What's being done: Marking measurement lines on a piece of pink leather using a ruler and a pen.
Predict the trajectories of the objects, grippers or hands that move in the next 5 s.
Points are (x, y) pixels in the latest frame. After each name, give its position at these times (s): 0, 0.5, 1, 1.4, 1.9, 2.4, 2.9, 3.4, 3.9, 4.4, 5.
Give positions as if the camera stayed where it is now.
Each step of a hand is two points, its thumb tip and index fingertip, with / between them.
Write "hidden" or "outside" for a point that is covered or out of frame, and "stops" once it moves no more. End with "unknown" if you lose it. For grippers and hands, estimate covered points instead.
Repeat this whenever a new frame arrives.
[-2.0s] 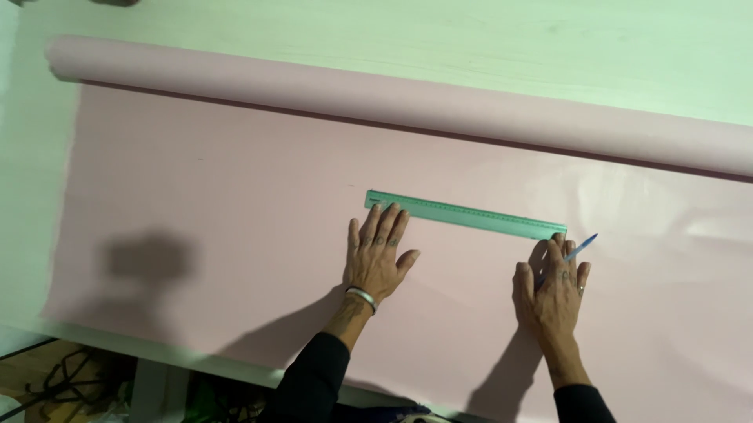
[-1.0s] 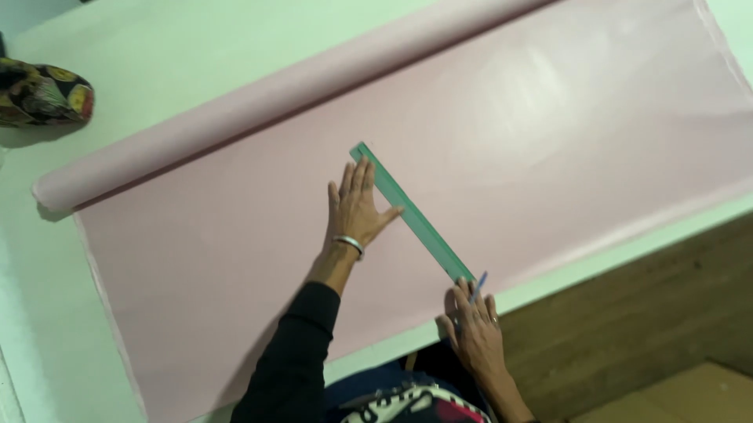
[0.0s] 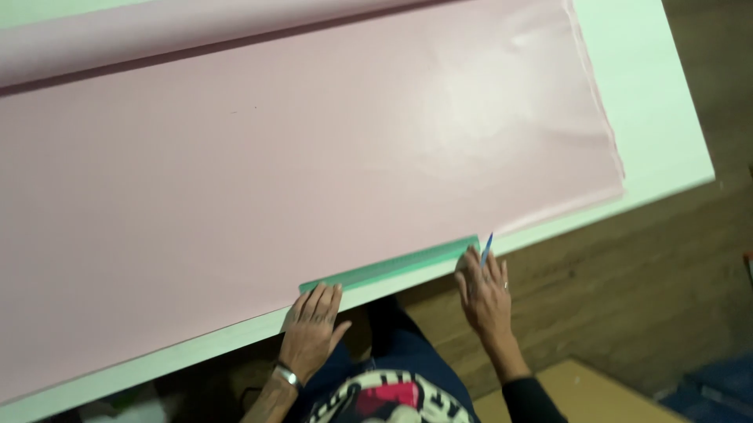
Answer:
green plastic ruler: (389, 267) (394, 268) (397, 272) (400, 274) (395, 253) (397, 256) (396, 256) (405, 254) (402, 252) (393, 254) (395, 247)
blue ballpoint pen: (485, 255) (490, 248) (492, 249) (491, 249) (488, 219) (491, 235) (491, 235) (495, 231) (493, 228) (391, 225) (327, 243)
left hand: (350, 322)/(340, 284) (355, 318)/(344, 291) (350, 319)/(353, 290) (342, 311)/(346, 289) (338, 285)/(343, 267) (350, 291)/(347, 270) (341, 300)/(346, 272) (347, 301)/(347, 273) (349, 297)/(347, 270) (346, 292)/(341, 268) (349, 284)/(347, 274)
right hand: (458, 276)/(469, 253) (471, 277)/(473, 253) (472, 279)/(474, 253) (480, 273)/(474, 257) (485, 235)/(472, 234) (484, 246)/(472, 240) (480, 246)/(471, 240) (483, 246)/(474, 242) (475, 244)/(474, 238) (403, 213)/(382, 221) (315, 248)/(312, 244)

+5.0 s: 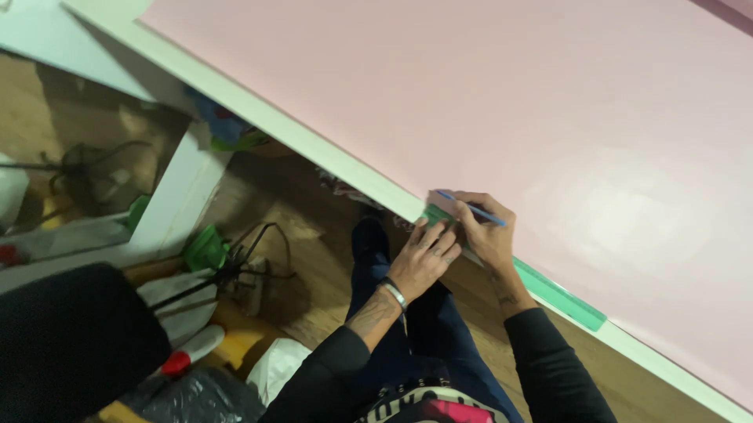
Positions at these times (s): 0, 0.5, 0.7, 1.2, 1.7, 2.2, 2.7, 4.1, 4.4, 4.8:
green plastic ruler: (515, 269) (518, 277) (520, 275) (524, 274) (521, 272) (527, 277) (532, 272) (536, 262) stops
blue ballpoint pen: (472, 208) (645, 385) (627, 361) (626, 353) (623, 348) (628, 349) (652, 342) (488, 215) stops
left hand: (446, 254)/(453, 245) (450, 257)/(474, 242) (454, 256)/(482, 244) (450, 259)/(482, 243) (448, 257)/(478, 241) (455, 261)/(482, 243) (455, 257)/(477, 239) (465, 254)/(470, 247) stops
right hand: (460, 203)/(459, 198) (618, 361)/(641, 357) (600, 344)/(618, 334) (594, 339)/(619, 327) (593, 333)/(617, 321) (595, 334)/(616, 324) (632, 330)/(657, 309) (472, 208)/(478, 207) stops

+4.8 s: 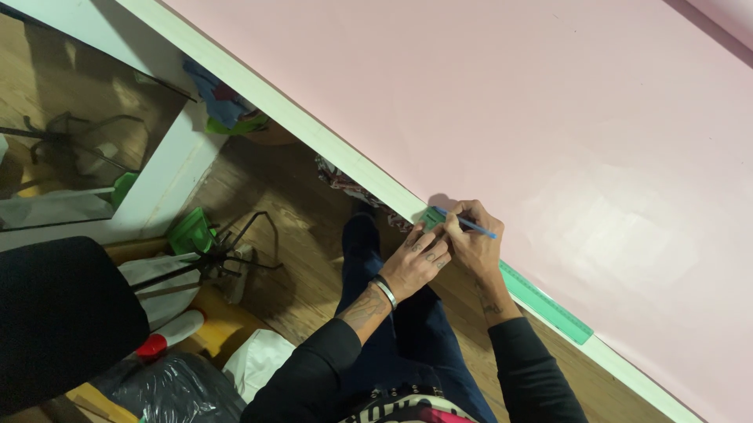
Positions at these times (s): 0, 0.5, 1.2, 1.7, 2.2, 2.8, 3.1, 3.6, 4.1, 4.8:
green plastic ruler: (506, 276) (509, 274) (424, 194) (442, 129) (456, 116) (464, 110) (463, 111) (471, 102) (467, 104) (459, 101)
blue ballpoint pen: (466, 222) (500, 218) (528, 348) (389, 232) (382, 228) (384, 224) (385, 225) (408, 246) (418, 245) (451, 230)
left hand: (437, 260)/(444, 253) (438, 259)/(450, 247) (417, 132)/(418, 132) (472, 51)/(495, 62) (463, 108)/(513, 37) (458, 109)/(519, 36) (458, 110)/(519, 36) (465, 108)/(522, 33) (465, 108)/(519, 30) (450, 109)/(509, 36)
right hand: (451, 213)/(456, 212) (487, 206)/(487, 207) (512, 326)/(525, 315) (366, 226)/(389, 208) (364, 223)/(389, 203) (368, 216)/(395, 198) (368, 215)/(394, 198) (397, 234)/(419, 224) (409, 232)/(436, 222) (440, 219)/(454, 206)

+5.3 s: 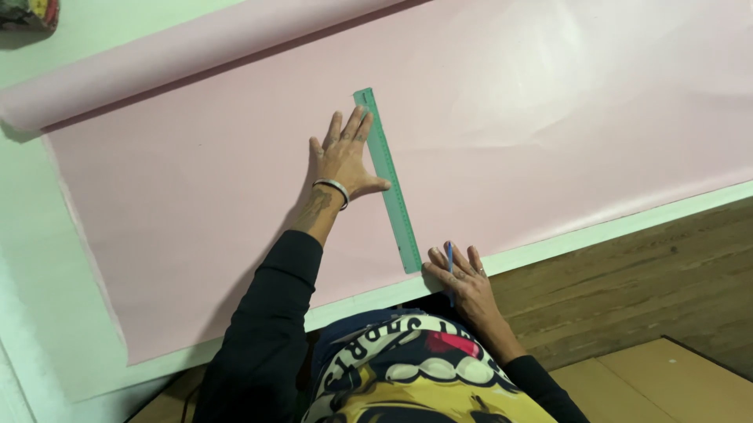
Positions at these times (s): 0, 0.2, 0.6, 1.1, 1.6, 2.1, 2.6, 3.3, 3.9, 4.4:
green plastic ruler: (388, 181) (387, 179) (384, 179) (382, 180) (381, 180) (381, 183) (377, 184) (375, 179) (368, 222) (244, 275)
blue ballpoint pen: (451, 271) (450, 268) (447, 268) (444, 272) (442, 269) (436, 159) (378, 111) (405, 215) (470, 315) (451, 298)
left hand: (388, 191)/(370, 113) (387, 190)/(368, 113) (384, 191)/(364, 116) (381, 192)/(363, 115) (380, 192)/(363, 115) (382, 193)/(363, 117) (376, 191)/(358, 115) (377, 191)/(359, 113) (366, 227)/(342, 152) (244, 279)/(183, 237)
right hand: (446, 278)/(427, 262) (444, 277)/(426, 259) (442, 276)/(423, 258) (437, 280)/(420, 261) (432, 283)/(416, 261) (432, 152)/(436, 149) (375, 117)/(379, 109) (404, 229)/(406, 220) (469, 321)/(473, 311) (431, 313)/(430, 300)

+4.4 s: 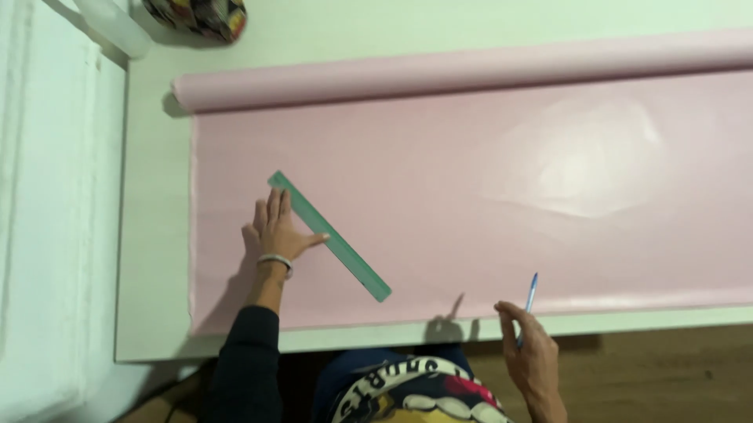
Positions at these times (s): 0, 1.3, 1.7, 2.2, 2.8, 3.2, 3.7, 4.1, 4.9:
green plastic ruler: (329, 236) (389, 140) (393, 125) (392, 127) (402, 129) (401, 129) (407, 127) (401, 119) (402, 116)
blue ballpoint pen: (528, 305) (472, 150) (473, 137) (474, 137) (480, 133) (483, 134) (370, 109) (341, 107) (350, 112)
left hand: (329, 240)/(289, 187) (348, 172)/(337, 143) (350, 161)/(340, 131) (353, 162)/(339, 131) (359, 168)/(341, 136) (358, 166)/(341, 134) (363, 172)/(351, 160) (362, 166)/(353, 156) (364, 168)/(356, 157)
right hand: (505, 315)/(504, 304) (437, 164)/(454, 144) (436, 153)/(459, 133) (433, 154)/(457, 133) (440, 155)/(465, 134) (442, 158)/(467, 134) (368, 95)/(365, 111) (327, 109)/(330, 107) (335, 115)/(341, 113)

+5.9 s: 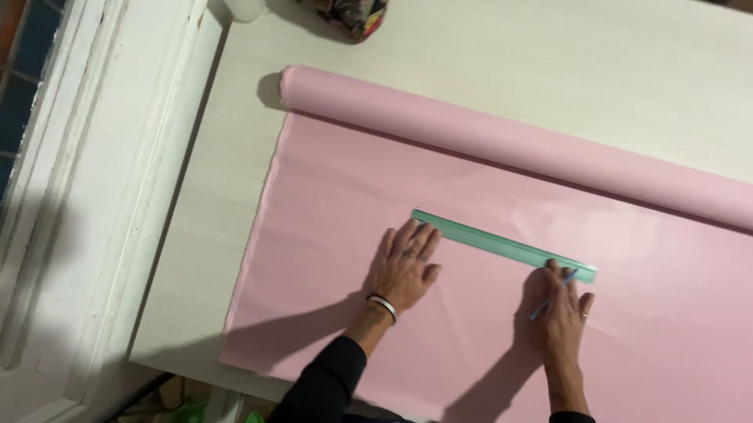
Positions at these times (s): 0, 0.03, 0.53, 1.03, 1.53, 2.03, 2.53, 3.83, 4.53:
green plastic ruler: (504, 247) (498, 251) (424, 381) (357, 308) (358, 285) (358, 282) (359, 289) (353, 289) (354, 283)
blue ballpoint pen: (554, 294) (549, 300) outside (336, 403) (339, 382) (342, 381) (349, 397) (340, 402) (409, 353)
left hand: (440, 268)/(437, 230) (436, 273)/(434, 236) (343, 392)/(353, 359) (360, 280)/(369, 252) (355, 291)/(371, 221) (355, 292)/(371, 220) (355, 293)/(371, 220) (352, 287)/(369, 216) (352, 286)/(369, 215)
right hand: (540, 291)/(546, 265) (543, 304)/(546, 277) outside/(466, 411) (336, 406)/(333, 379) (334, 383)/(337, 359) (332, 379)/(340, 359) (345, 400)/(345, 376) (331, 401)/(337, 380) (401, 347)/(408, 341)

